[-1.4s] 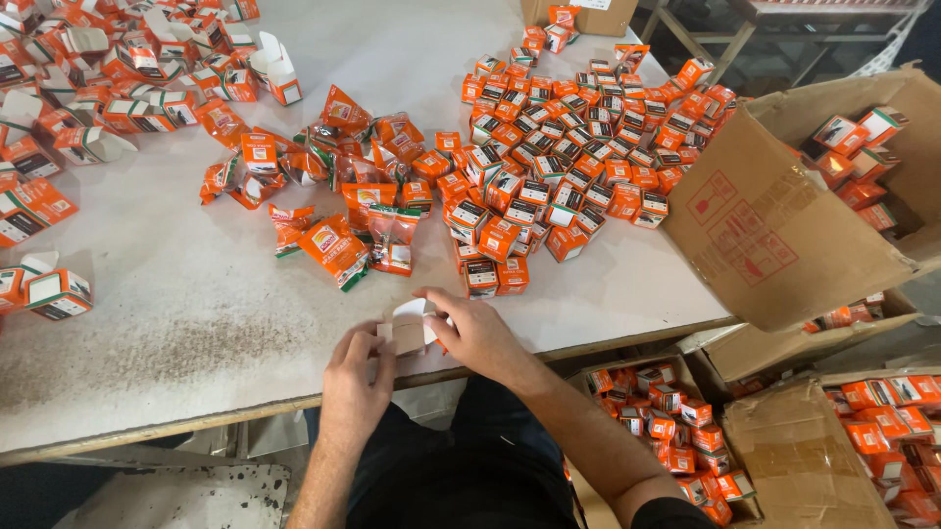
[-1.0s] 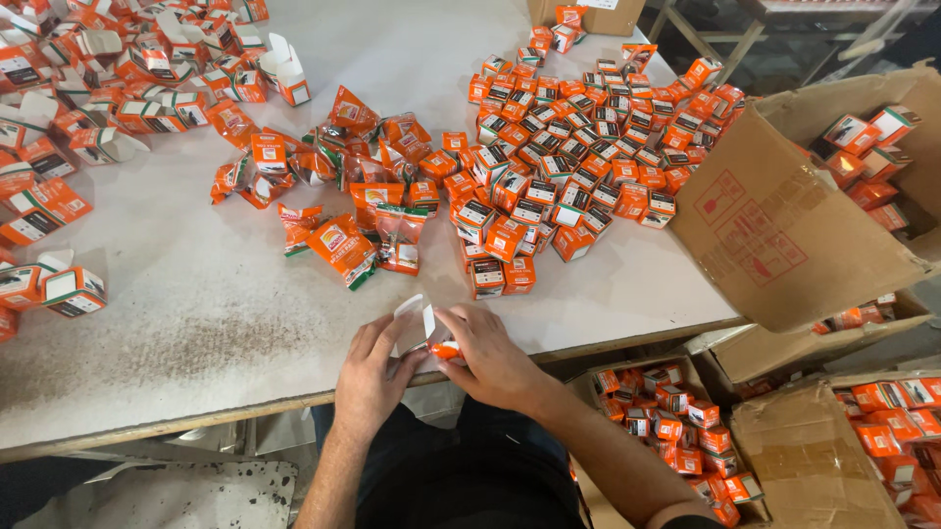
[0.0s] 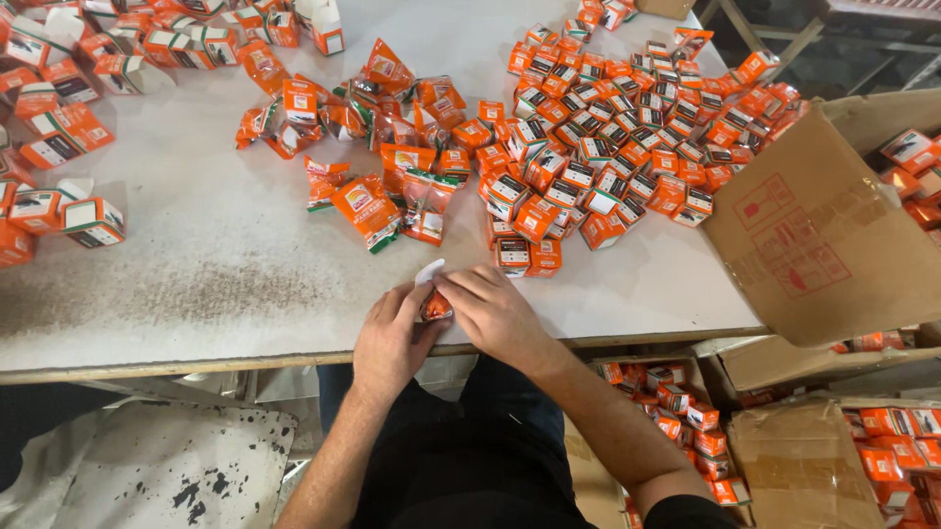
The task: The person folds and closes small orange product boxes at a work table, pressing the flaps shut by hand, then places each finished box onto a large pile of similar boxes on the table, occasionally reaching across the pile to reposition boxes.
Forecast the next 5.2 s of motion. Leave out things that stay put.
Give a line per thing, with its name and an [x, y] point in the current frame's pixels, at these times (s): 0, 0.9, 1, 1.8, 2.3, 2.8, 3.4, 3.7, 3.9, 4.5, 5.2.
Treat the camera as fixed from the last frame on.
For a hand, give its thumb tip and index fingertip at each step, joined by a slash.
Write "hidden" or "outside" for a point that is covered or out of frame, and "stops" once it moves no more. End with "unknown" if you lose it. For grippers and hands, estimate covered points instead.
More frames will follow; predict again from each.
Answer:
small orange product box: [431, 298] [437, 293] [440, 291] [445, 312] [443, 311] [442, 311] [539, 224] stops
orange plastic pouch: [369, 210] [369, 210] [369, 210] [369, 210] [369, 210] [369, 210] [402, 256] [421, 291] [426, 299] [450, 324] [481, 350]
left hand: [447, 324]/[427, 285] [433, 329]/[433, 296] [432, 329]/[432, 299] [434, 340]/[420, 298] [437, 340]/[422, 296] [433, 340]/[413, 295] [403, 295]/[411, 261] [340, 210]/[330, 184] [291, 107]/[261, 56] [346, 152]/[325, 138] [326, 56]/[318, 51]
right hand: [453, 306]/[436, 278] [449, 316]/[449, 283] [455, 316]/[451, 281] [447, 331]/[440, 303] [451, 327]/[440, 312] [448, 339]/[427, 318] [475, 279]/[472, 253] [406, 328]/[410, 287] [426, 316]/[426, 301] [433, 313]/[441, 313] [482, 340]/[492, 341]

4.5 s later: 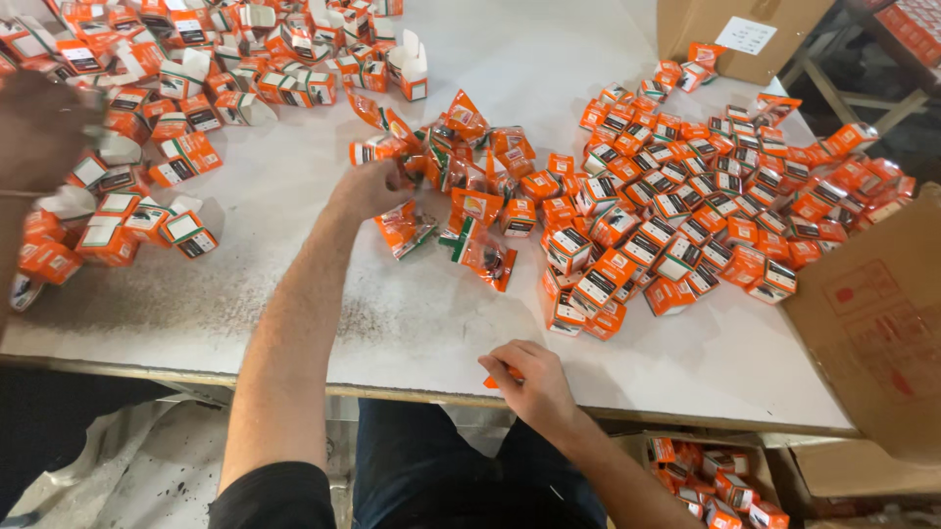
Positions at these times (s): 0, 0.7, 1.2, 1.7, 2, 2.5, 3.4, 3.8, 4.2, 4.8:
orange plastic pouch: [500, 378] [527, 405] [526, 406] [524, 393] [507, 375] [489, 372] [537, 378] [532, 364] [522, 358] [495, 357]
small orange product box: [376, 150] [376, 150] [376, 150] [376, 150] [376, 150] [376, 150] [417, 169] [497, 361] [495, 356] [490, 349]
bunch of orange pouches: [459, 154] [459, 154] [472, 164] [476, 215] stops
left hand: [418, 194]/[401, 179] [412, 105]/[405, 100] [489, 113]/[488, 82] [500, 198]/[501, 183] [384, 125]/[399, 133] [377, 124]/[379, 128] [421, 161]/[421, 146] [473, 387]/[489, 364] [495, 376]/[477, 351] [497, 384]/[493, 334]
right hand: [484, 362]/[492, 363] [528, 395]/[539, 398] [530, 399]/[540, 402] [528, 388]/[535, 388] [508, 385]/[514, 371] [500, 380]/[490, 364] [522, 353]/[521, 349] [515, 348]/[517, 328] [511, 356]/[522, 344] [493, 367]/[499, 340]

